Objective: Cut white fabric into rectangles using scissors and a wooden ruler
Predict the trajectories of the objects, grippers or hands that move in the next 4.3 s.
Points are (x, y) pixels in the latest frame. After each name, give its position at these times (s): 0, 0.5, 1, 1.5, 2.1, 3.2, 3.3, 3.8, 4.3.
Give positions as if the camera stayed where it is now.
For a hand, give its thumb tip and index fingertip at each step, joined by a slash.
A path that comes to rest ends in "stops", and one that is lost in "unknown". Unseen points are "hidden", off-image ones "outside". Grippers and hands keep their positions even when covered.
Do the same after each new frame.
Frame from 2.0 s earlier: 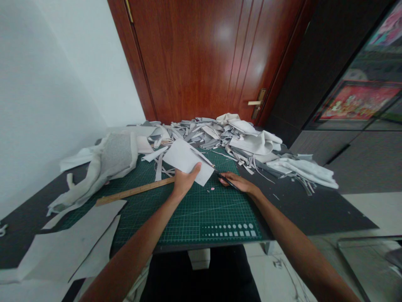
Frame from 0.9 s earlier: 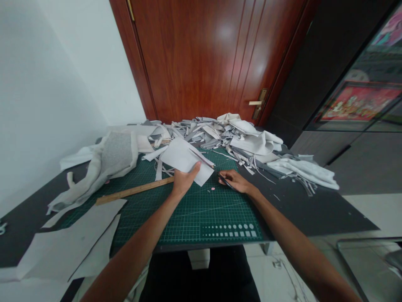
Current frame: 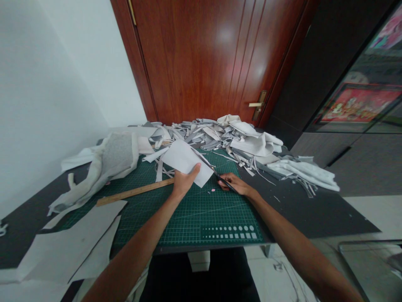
white fabric piece: (186, 161) (186, 161) (186, 161) (186, 161) (185, 162) (185, 162) (185, 162) (193, 165) (199, 169)
left hand: (200, 164)/(192, 158) (200, 164)/(193, 159) (199, 164)/(193, 161) (200, 164)/(193, 162) (196, 162)/(191, 160) (196, 163)/(191, 160) (196, 162)/(191, 160) (204, 168)/(198, 163) (210, 172)/(204, 168)
right hand: (218, 182)/(227, 188) (218, 181)/(227, 187) (218, 181)/(228, 187) (217, 183)/(228, 187) (217, 182)/(228, 187) (217, 182)/(228, 188) (217, 182)/(229, 188) (219, 183)/(225, 186) (217, 185)/(214, 186)

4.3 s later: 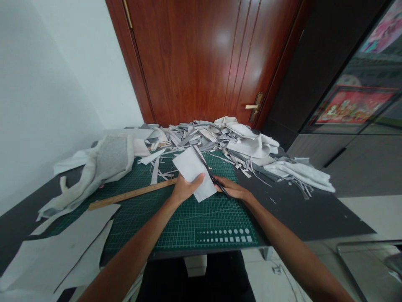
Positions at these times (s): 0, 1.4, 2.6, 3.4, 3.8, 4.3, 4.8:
white fabric piece: (194, 171) (194, 171) (194, 172) (192, 171) (192, 171) (193, 172) (186, 165)
black scissors: (212, 176) (212, 177) (212, 178) (212, 178) (212, 178) (211, 174) (213, 164)
left hand: (205, 175)/(200, 170) (204, 176)/(198, 170) (204, 176)/(199, 172) (203, 175)/(199, 171) (203, 175)/(198, 170) (203, 175)/(197, 169) (188, 164)/(188, 167)
right hand: (212, 187)/(210, 189) (210, 184)/(216, 189) (209, 184)/(217, 190) (210, 183)/(218, 190) (209, 184)/(219, 190) (209, 182)/(220, 190) (213, 177)/(219, 178)

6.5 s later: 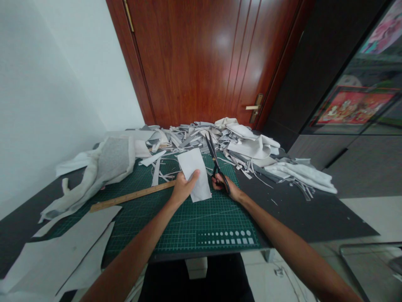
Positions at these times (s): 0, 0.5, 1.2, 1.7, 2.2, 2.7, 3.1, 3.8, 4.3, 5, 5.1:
white fabric piece: (195, 172) (190, 173) (187, 172) (187, 170) (188, 170) stops
black scissors: (216, 165) (217, 165) (215, 175) stops
left hand: (200, 171)/(199, 173) (191, 166)/(195, 166) (191, 165)/(190, 170) (192, 164)/(190, 169) (192, 164)/(190, 169) (194, 166)/(191, 171) (193, 167)/(191, 169) (197, 172)/(195, 170) stops
right hand: (216, 174)/(215, 184) (213, 181)/(220, 182) (220, 184)/(227, 185) (219, 185)/(227, 186) (220, 185)/(227, 185) (220, 186)/(227, 186) (221, 185)/(229, 184) (222, 183)/(229, 180) stops

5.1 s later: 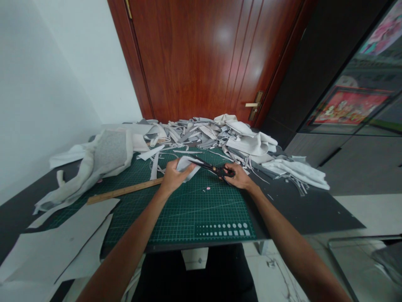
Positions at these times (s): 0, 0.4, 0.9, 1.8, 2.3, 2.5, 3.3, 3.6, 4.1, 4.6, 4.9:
white fabric piece: (188, 167) (187, 167) (188, 167) (193, 173) (193, 173) (193, 173) (195, 173) (187, 172) stops
black scissors: (214, 169) (214, 169) (214, 169) (213, 170) (213, 171) (213, 171) (215, 169) (225, 158) (227, 156) (214, 169) (213, 170)
left hand: (195, 165)/(192, 165) (195, 164)/(192, 166) (195, 165)/(191, 167) (199, 170)/(196, 172) (199, 171)/(199, 171) (200, 171)/(196, 174) (201, 171)/(196, 173) (195, 161)/(193, 164) (193, 159)/(193, 161) (192, 161)/(189, 166) (194, 163)/(191, 166)
right hand: (220, 177)/(228, 175) (222, 177)/(230, 176) (223, 176)/(230, 177) (219, 179)/(228, 176) (219, 179)/(227, 177) (220, 179)/(227, 177) (220, 176)/(229, 179) (222, 163)/(227, 175) (223, 167)/(229, 171) (220, 181)/(228, 180) (220, 182)/(229, 180)

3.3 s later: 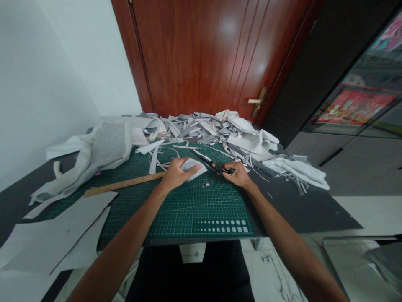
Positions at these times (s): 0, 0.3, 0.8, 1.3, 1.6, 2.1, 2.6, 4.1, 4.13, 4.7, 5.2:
white fabric piece: (194, 169) (186, 167) (185, 168) (185, 167) (185, 168) (185, 167) (185, 167) (185, 167) (185, 167) (187, 173) (186, 174)
black scissors: (215, 165) (226, 154) (228, 152) (214, 166) (213, 166) (213, 166) (213, 165) (221, 159) (222, 156) (215, 158) (215, 163)
left hand: (200, 167)/(195, 169) (194, 156)/(193, 159) (193, 154)/(192, 157) (192, 157)/(189, 162) (194, 158)/(190, 161) (194, 158)/(190, 161) (193, 159)/(189, 162) (193, 160)/(189, 164) (193, 158)/(190, 163) (188, 151)/(194, 157) (195, 159)/(192, 160)
right hand: (219, 172)/(228, 176) (223, 160)/(227, 172) (223, 164)/(229, 168) (220, 178)/(228, 176) (220, 178)/(229, 177) (219, 179)/(228, 177) (220, 178)/(229, 177) (220, 169)/(232, 176) (221, 168)/(231, 175) (217, 169)/(221, 173) (221, 173)/(228, 174)

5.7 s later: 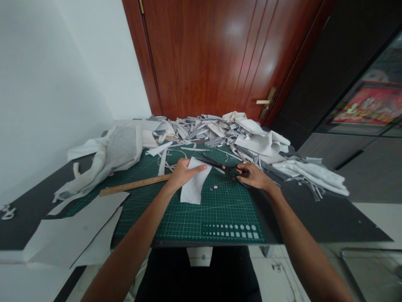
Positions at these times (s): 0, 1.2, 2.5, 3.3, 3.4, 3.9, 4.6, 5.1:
white fabric piece: (195, 180) (195, 182) (192, 184) stops
left hand: (206, 167)/(201, 170) (205, 168)/(205, 167) (208, 170)/(205, 170) (210, 174)/(209, 173) (210, 174)/(206, 176) (206, 166)/(203, 173) (207, 170)/(209, 168) (207, 170)/(204, 174)

